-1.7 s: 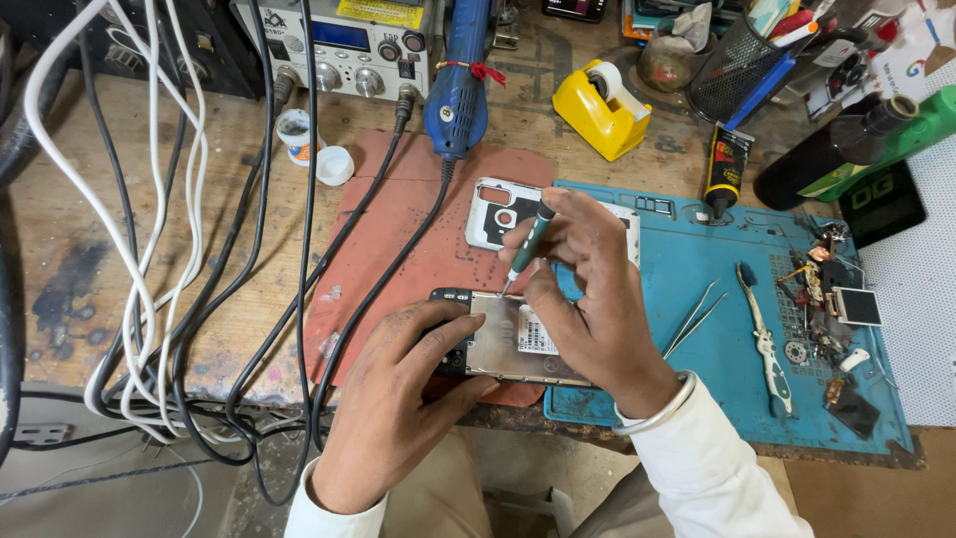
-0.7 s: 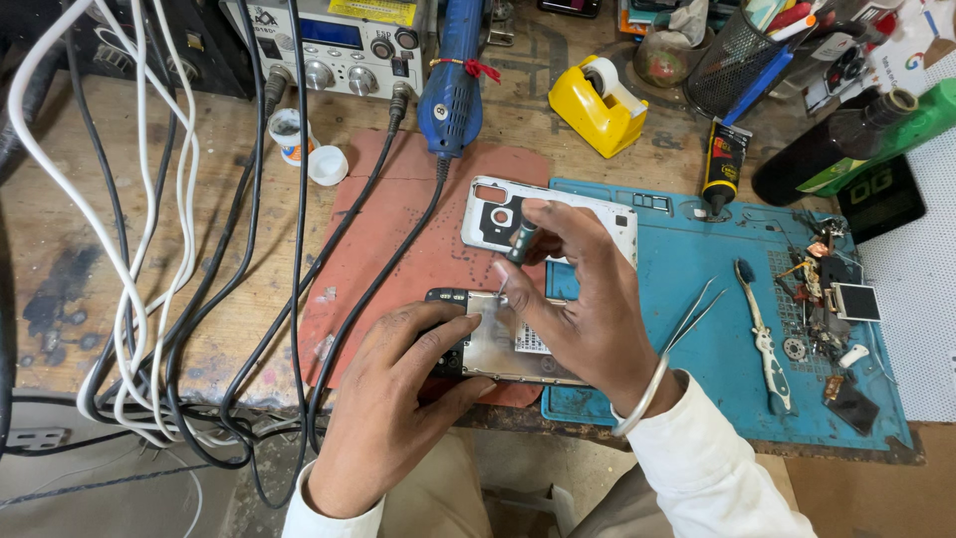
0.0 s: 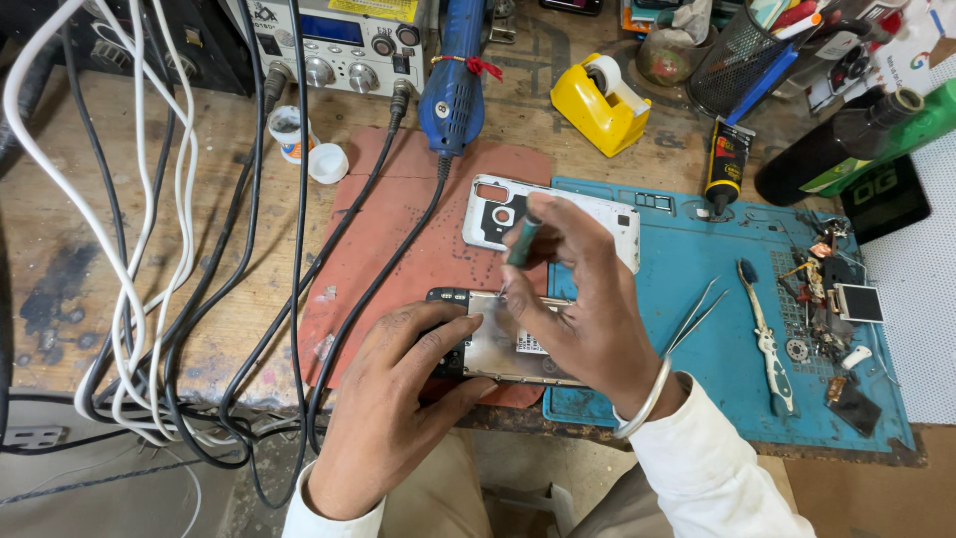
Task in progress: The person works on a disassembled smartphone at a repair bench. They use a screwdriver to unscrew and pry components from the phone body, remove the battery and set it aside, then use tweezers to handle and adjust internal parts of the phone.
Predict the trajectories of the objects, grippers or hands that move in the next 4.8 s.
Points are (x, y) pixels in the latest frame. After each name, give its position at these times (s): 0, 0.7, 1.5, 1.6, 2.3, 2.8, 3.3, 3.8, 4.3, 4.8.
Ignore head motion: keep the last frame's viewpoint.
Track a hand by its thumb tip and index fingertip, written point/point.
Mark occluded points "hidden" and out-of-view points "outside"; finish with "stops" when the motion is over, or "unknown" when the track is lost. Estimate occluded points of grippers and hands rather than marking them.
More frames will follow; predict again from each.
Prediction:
green precision screwdriver: (521, 247) (520, 244) (542, 233) (540, 234) (544, 234) (541, 231) (545, 228) (652, 185) (632, 218) (665, 284)
left hand: (486, 391)/(469, 320) (487, 391)/(471, 320) (515, 395)/(478, 265) (515, 394)/(478, 261) (511, 394)/(483, 300) (517, 403)/(485, 311) (518, 405)/(483, 312) (519, 402)/(482, 308) (516, 401)/(489, 304) (500, 399)/(487, 295)
right hand: (505, 279)/(543, 197) (510, 284)/(549, 187) (529, 265)/(591, 163) (528, 270)/(587, 168) (533, 270)/(591, 170) (533, 267)/(590, 162) (536, 263)/(593, 166) (629, 201)/(736, 138) (606, 246)/(710, 170) (638, 311)/(750, 244)

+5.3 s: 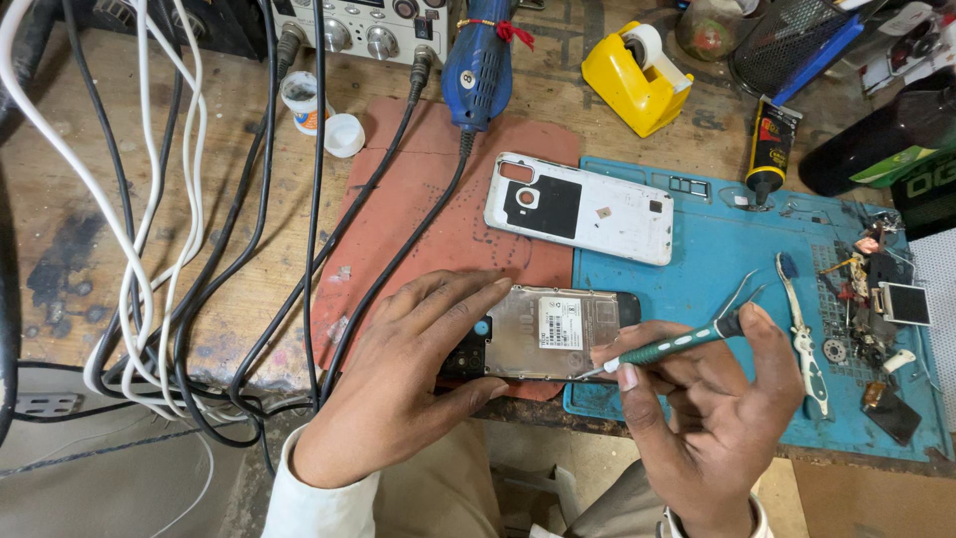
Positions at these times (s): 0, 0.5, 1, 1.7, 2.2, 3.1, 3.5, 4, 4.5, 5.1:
green precision screwdriver: (657, 351) (626, 379) (753, 362) (677, 384) (661, 379) (674, 365) (684, 358) (652, 350) (630, 359) (633, 346)
black opened smartphone body: (539, 333) (539, 333) (539, 333) (539, 333) (539, 333) (539, 333) (541, 333) (512, 324) (503, 322) (504, 318)
left hand: (497, 399)/(507, 276) (474, 396)/(495, 260) (494, 394)/(490, 253) (495, 388)/(497, 260) (496, 383)/(495, 261) (506, 387)/(496, 267) (513, 387)/(509, 268) (482, 378)/(488, 262) (520, 377)/(476, 257) (521, 375)/(479, 264)
right hand: (633, 372)/(751, 306) (602, 399)/(727, 362) (711, 372)/(871, 362) (652, 399)/(751, 358) (623, 397)/(722, 350) (653, 379)/(750, 332) (632, 392)/(767, 322) (609, 383)/(731, 315) (606, 379)/(687, 335) (612, 362)/(692, 313)

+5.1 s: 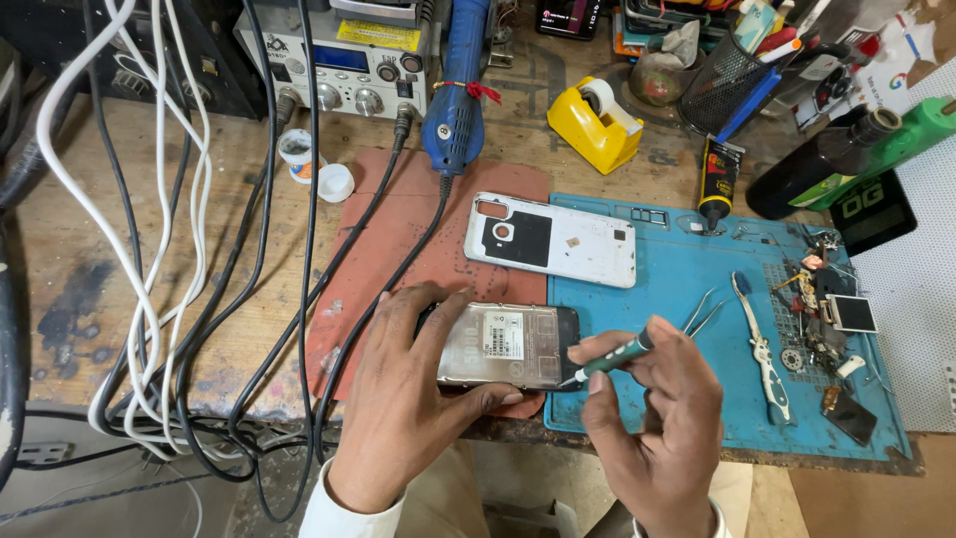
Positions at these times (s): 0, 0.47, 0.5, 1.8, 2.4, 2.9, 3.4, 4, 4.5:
green precision screwdriver: (606, 362) (604, 362) (602, 363) (645, 174) (616, 286) (604, 308) (602, 313) (589, 317) (595, 321)
right hand: (590, 379)/(654, 327) (580, 386)/(647, 328) (580, 388)/(646, 332) (635, 179)/(647, 152) (601, 310)/(680, 226) (590, 332)/(652, 254) (587, 336)/(650, 261) (582, 341)/(614, 273) (583, 344)/(635, 268)

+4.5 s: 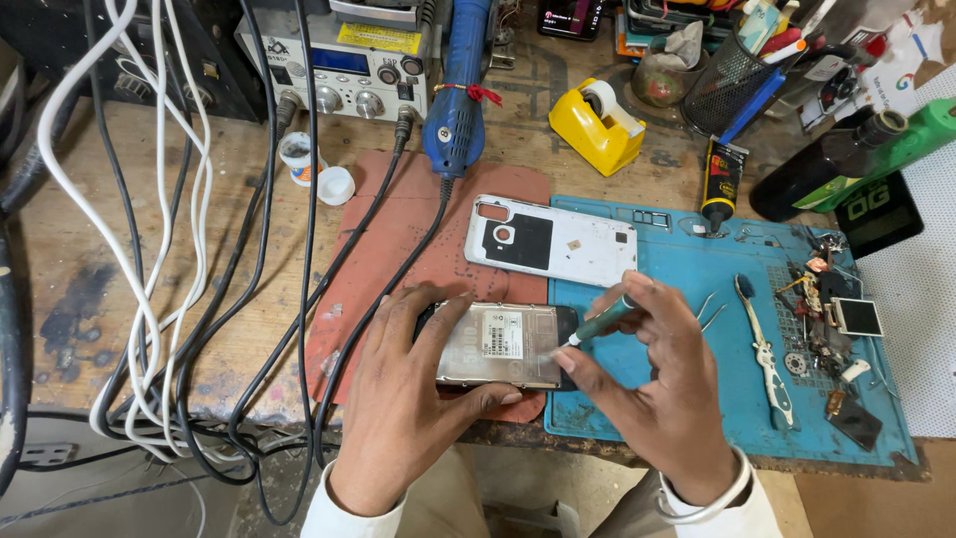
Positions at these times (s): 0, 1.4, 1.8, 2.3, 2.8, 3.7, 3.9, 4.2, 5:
green precision screwdriver: (596, 324) (594, 330) (595, 322) (618, 310) (605, 313) (662, 235) (652, 186) (650, 201) (591, 271)
right hand: (584, 348)/(636, 271) (583, 341)/(636, 285) (580, 338)/(637, 269) (603, 335)/(678, 251) (593, 335)/(656, 251) (641, 264)/(735, 185) (634, 209)/(710, 127) (636, 224)/(717, 149) (574, 299)/(623, 231)

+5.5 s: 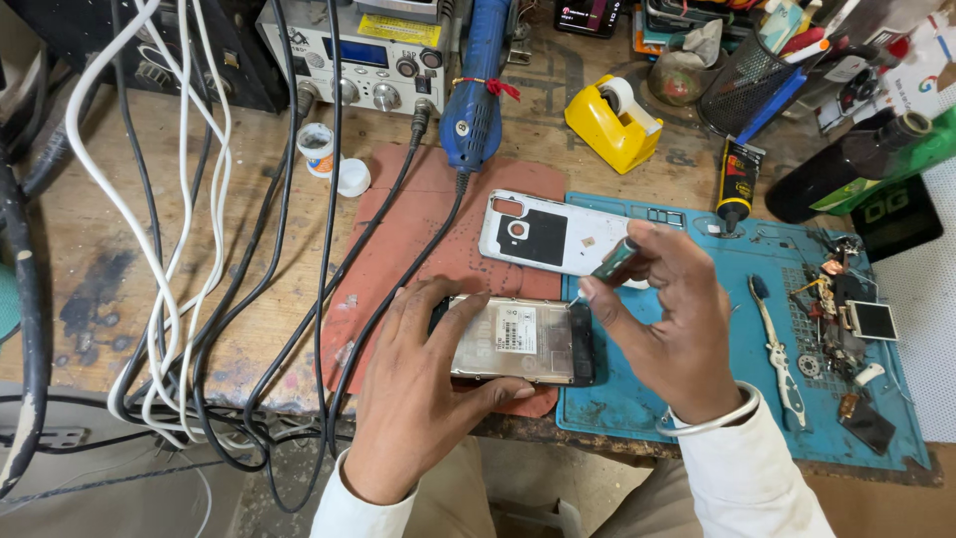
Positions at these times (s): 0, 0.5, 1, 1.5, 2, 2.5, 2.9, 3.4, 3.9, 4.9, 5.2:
green precision screwdriver: (608, 267) (607, 267) (604, 265) (604, 263) (618, 263) (642, 245) (637, 244) (635, 243) (633, 245) (681, 219) (705, 233)
right hand: (591, 295)/(635, 226) (599, 285)/(647, 213) (589, 288)/(642, 218) (586, 291)/(639, 213) (604, 289)/(670, 212) (624, 270)/(699, 202) (619, 265)/(676, 190) (614, 265)/(680, 206) (613, 265)/(676, 202) (657, 233)/(747, 194) (679, 245)/(786, 195)

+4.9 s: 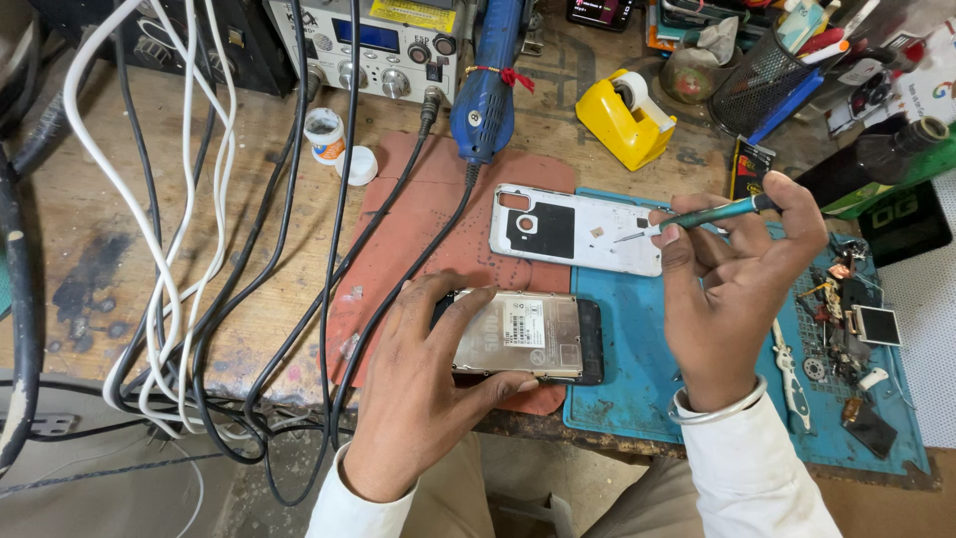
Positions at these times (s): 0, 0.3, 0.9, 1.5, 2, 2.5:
green precision screwdriver: (693, 218) (717, 233) (608, 316) (762, 265) (748, 266) (742, 268)
metal shield plate with white label: (517, 333) (518, 333) (523, 326) (701, 233) (692, 239) (690, 238)
left hand: (529, 384)/(486, 292) (527, 385)/(482, 285) (521, 388)/(452, 262) (371, 380)/(368, 246) (374, 376)/(380, 249) (374, 376)/(381, 250)
right hand: (668, 232)/(763, 195) (690, 245)/(803, 197) (563, 385)/(610, 230) (686, 274)/(810, 212) (679, 277)/(799, 215) (677, 278)/(797, 213)

